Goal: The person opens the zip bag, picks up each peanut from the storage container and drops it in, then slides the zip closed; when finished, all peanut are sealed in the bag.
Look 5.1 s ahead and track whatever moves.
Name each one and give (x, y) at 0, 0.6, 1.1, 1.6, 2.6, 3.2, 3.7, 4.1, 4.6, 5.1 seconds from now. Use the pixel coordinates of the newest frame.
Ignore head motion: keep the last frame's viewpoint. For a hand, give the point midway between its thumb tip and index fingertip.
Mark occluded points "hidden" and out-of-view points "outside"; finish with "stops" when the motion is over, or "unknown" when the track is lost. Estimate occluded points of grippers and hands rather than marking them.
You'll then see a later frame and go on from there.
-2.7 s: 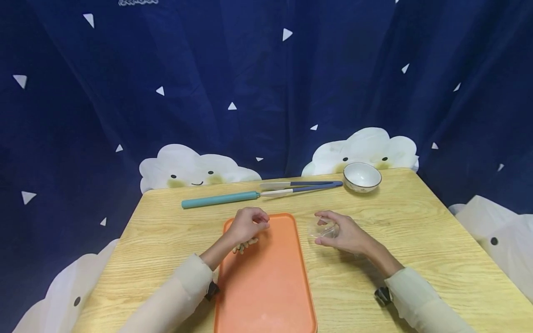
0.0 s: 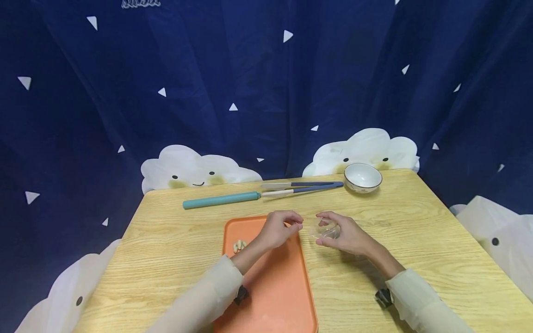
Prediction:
peanut in shell: (240, 243) (240, 243) (240, 243) (240, 243) (267, 222) (308, 224) hidden hidden hidden hidden
left hand: (305, 223) (264, 226) (245, 236) (244, 241) (270, 221) (309, 222) (315, 227) (292, 225) (259, 229) (251, 239)

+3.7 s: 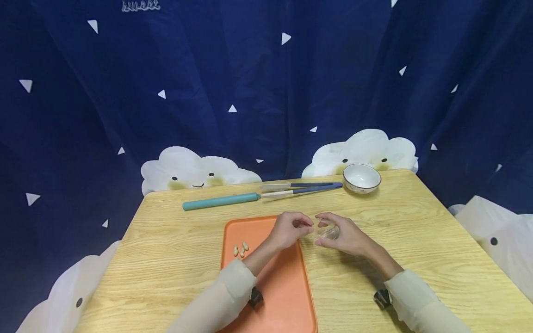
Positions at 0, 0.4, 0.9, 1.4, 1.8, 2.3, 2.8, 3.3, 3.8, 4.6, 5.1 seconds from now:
peanut in shell: (246, 246) (246, 246) (246, 246) (246, 246) (247, 247) (253, 238) (280, 225) (310, 224) hidden hidden hidden
left hand: (314, 227) (291, 226) (259, 230) (250, 240) (252, 243) (257, 233) (283, 223) (311, 224) (313, 224) (256, 230) (240, 244)

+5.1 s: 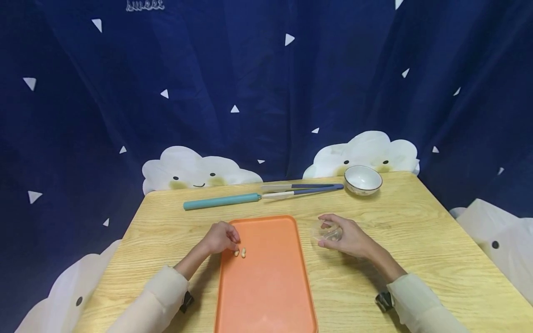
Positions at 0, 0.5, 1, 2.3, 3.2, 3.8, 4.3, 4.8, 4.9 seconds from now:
peanut in shell: (236, 253) (239, 251) (243, 239) (319, 229) hidden hidden hidden hidden hidden
peanut in shell: (244, 253) (244, 253) (244, 253) (244, 253) (244, 253) (244, 253) (245, 255) (265, 240) (272, 236)
left hand: (241, 244) (241, 249) (244, 237) (319, 229) (275, 227) (249, 248) (249, 252) (267, 239) (275, 235)

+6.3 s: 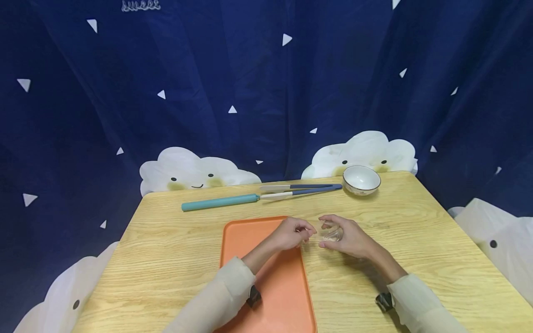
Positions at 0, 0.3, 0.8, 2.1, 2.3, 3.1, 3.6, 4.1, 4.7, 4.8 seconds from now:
left hand: (316, 232) (315, 238) (324, 234) (321, 222) (322, 221) (322, 220) (323, 222) (329, 225) stops
right hand: (321, 230) (321, 231) (331, 218) (347, 220) (348, 219) (342, 218) (338, 221) (336, 223) stops

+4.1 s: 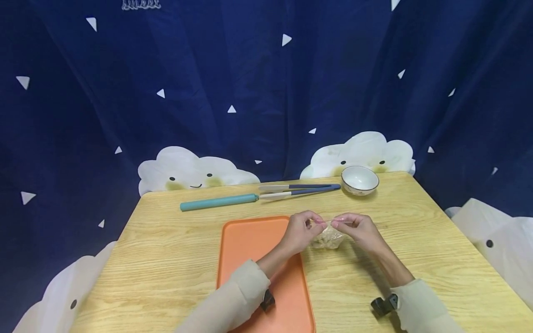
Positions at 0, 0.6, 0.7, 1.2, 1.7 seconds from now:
clear plastic zip bag: (328, 236) (329, 236) (329, 236) (328, 237) (333, 245)
right hand: (335, 222) (331, 224) (332, 224) (341, 224) (360, 229)

